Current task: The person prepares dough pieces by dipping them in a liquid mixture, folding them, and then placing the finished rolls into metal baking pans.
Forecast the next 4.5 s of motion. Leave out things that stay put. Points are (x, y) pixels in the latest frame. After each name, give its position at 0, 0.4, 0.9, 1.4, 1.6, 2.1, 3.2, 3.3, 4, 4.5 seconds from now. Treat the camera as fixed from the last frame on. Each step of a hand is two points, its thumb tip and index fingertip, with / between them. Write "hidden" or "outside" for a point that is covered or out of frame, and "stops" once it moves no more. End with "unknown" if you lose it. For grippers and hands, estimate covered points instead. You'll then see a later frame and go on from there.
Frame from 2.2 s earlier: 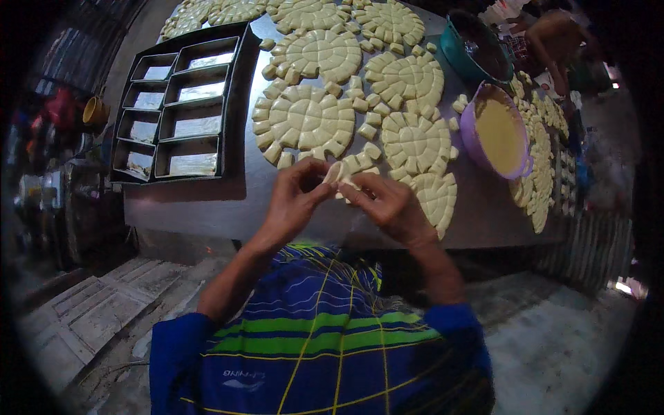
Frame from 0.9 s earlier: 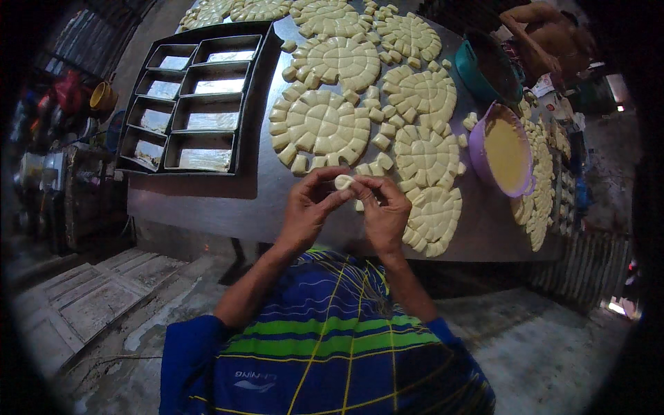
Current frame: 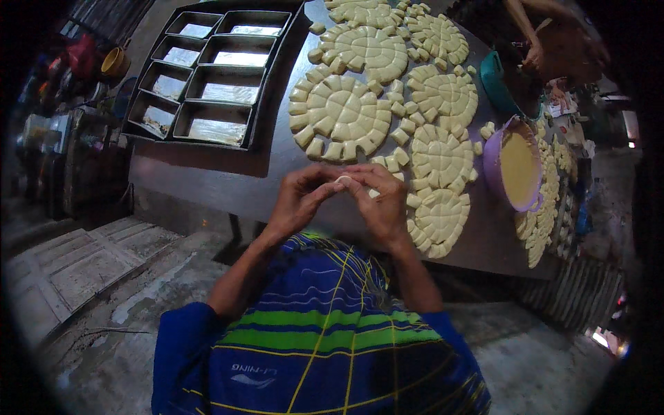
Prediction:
dough piece with yellow filling: (342, 182) (329, 191) (310, 188) (310, 195) stops
dough piece with brown filling: (379, 163) (379, 163) (379, 163) (379, 163) (372, 157) (444, 183) (504, 97) (505, 98) (486, 111) (403, 172)
left hand: (337, 185)/(341, 179) (325, 189)/(322, 171) (296, 194)/(280, 143) (274, 174)/(272, 148) (324, 172)/(327, 155) (451, 185)/(449, 173) (354, 150)/(351, 151) (353, 150)/(350, 152) (423, 152)/(428, 154) (374, 170)/(384, 165)
right hand: (348, 182)/(347, 175) (339, 188)/(338, 183) (319, 203)/(320, 179) (378, 172)/(383, 162) (374, 170)/(374, 154) (444, 195)/(434, 174) (502, 93)/(491, 86) (502, 94)/(492, 87) (484, 125)/(485, 94) (412, 183)/(419, 145)

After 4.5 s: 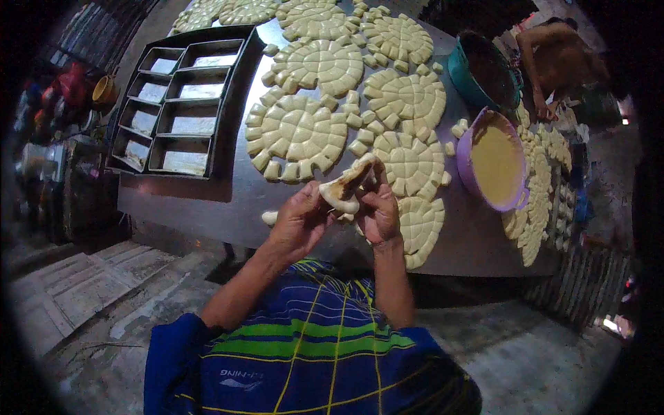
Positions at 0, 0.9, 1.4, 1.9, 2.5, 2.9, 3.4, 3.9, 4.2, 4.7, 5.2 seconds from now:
dough piece with yellow filling: (270, 218) (270, 218) (270, 218) (270, 218) (270, 218) (270, 218) (270, 218) (270, 218) (269, 219) (272, 210) (170, 164)
dough piece with brown filling: (345, 187) (312, 213) (291, 194) (295, 191) (295, 198) (288, 205) (259, 204) (272, 205) (274, 207) (279, 205) (173, 155)
left hand: (316, 189)/(330, 181) (305, 208)/(316, 198) (291, 185)/(302, 176) (294, 196)/(299, 179) (297, 195)/(302, 188) (292, 204)/(296, 201) (263, 206)/(251, 174) (212, 198)/(205, 179) (191, 205)/(186, 194) (184, 206)/(184, 201) (181, 207)/(183, 201)
right hand: (362, 197)/(370, 156) (328, 209)/(328, 191) (309, 212)/(295, 191) (312, 191)/(312, 181) (313, 207)/(300, 195) (298, 199)/(299, 192) (272, 198)/(273, 191) (281, 216)/(274, 202) (280, 228)/(270, 206) (281, 216)/(276, 196) (180, 157)/(176, 148)

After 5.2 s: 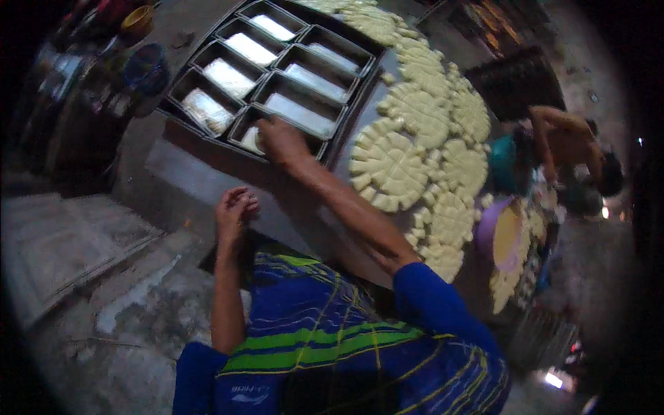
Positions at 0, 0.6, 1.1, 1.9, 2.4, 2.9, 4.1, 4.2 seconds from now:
dough piece with yellow filling: (250, 142) (264, 142) stops
dough piece with brown filling: (255, 133) (269, 131) stops
dough piece with yellow filling: (368, 193) (364, 192) (433, 221) (502, 253) (485, 250) (487, 242) (432, 252) (428, 252)
left hand: (245, 195)/(245, 188) (281, 207)/(285, 200) (434, 242)/(437, 235) (428, 242)/(426, 238) (412, 232)/(410, 231) (442, 244)/(440, 246) (424, 248)/(424, 244) (424, 245)/(423, 242)
right hand: (263, 140)/(261, 127) (365, 197)/(371, 192) (382, 246)/(384, 232) (498, 257)/(500, 247) (485, 251)/(483, 245) (489, 250)/(491, 229) (435, 255)/(441, 241) (435, 256)/(440, 244)

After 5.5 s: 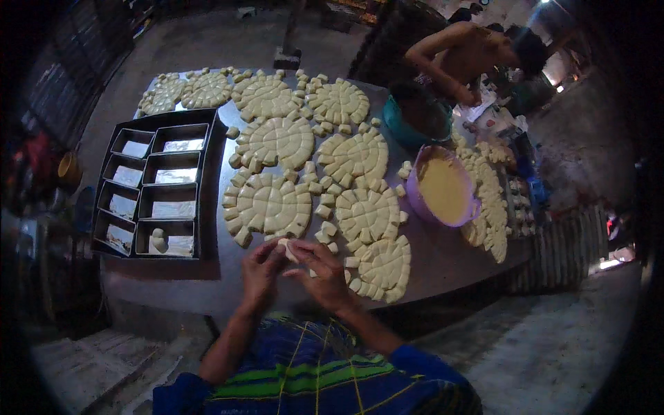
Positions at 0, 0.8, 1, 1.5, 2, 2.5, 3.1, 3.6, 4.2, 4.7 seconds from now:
dough piece with yellow filling: (288, 249) (296, 261) (288, 267) (267, 277) stops
dough piece with brown filling: (317, 272) (317, 272) (317, 272) (317, 272) (311, 268) (339, 271) (413, 124) (408, 133) (356, 175) (307, 233)
left hand: (283, 249)/(286, 241) (289, 265)/(289, 259) (286, 268)/(272, 246) (227, 269)/(219, 239) (254, 254)/(255, 246) (362, 265)/(360, 251) (265, 226)/(266, 228) (255, 227)/(256, 230) (323, 213)/(333, 212) (279, 237)/(292, 229)
right hand: (297, 263)/(293, 245) (299, 260)/(297, 258) (297, 264)/(295, 259) (282, 286)/(276, 277) (319, 276)/(313, 263) (346, 261)/(327, 256) (415, 127)/(408, 120) (412, 132)/(401, 128) (371, 185)/(365, 151) (322, 244)/(325, 214)

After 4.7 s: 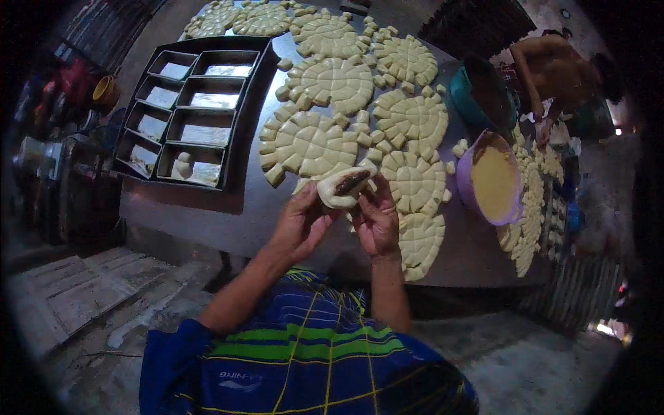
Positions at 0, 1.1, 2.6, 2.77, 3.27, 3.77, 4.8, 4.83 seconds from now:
dough piece with yellow filling: (291, 223) (291, 223) (291, 223) (291, 223) (287, 240) (289, 234) (199, 171) (198, 170)
dough piece with brown filling: (345, 186) (299, 202) (300, 208) (303, 212) (291, 222) (291, 221) (197, 161) (197, 161)
left hand: (313, 183)/(330, 177) (291, 195)/(303, 189) (293, 210)/(299, 204) (292, 213)/(293, 198) (254, 226)/(251, 200) (176, 171)/(181, 153) (187, 169)/(192, 155) (187, 169)/(191, 154)
right hand: (359, 201)/(370, 170) (301, 223)/(294, 198) (305, 208)/(305, 203) (302, 211)/(303, 208) (296, 245)/(292, 232) (293, 241)/(287, 221) (211, 176)/(203, 167) (206, 172)/(198, 165)

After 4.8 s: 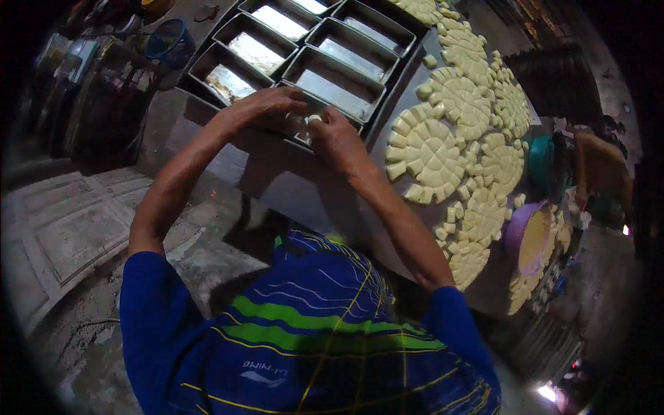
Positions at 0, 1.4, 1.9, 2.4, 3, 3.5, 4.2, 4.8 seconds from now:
dough piece with yellow filling: (396, 170) (396, 170) (396, 170) (391, 170) (461, 264) (519, 251) (519, 252) (474, 245)
left hand: (289, 122)/(301, 107) (290, 115)/(303, 99) (298, 113)/(306, 97) (377, 186)/(379, 176) (473, 271)/(469, 255) (424, 217)/(422, 214) (441, 238)/(435, 237) (458, 237)/(462, 236)
right hand: (320, 137)/(313, 125) (312, 140)/(319, 118) (432, 170)/(435, 163) (395, 180)/(398, 168) (460, 270)/(456, 247) (520, 254)/(519, 247) (519, 259)/(521, 242) (483, 256)/(493, 228)

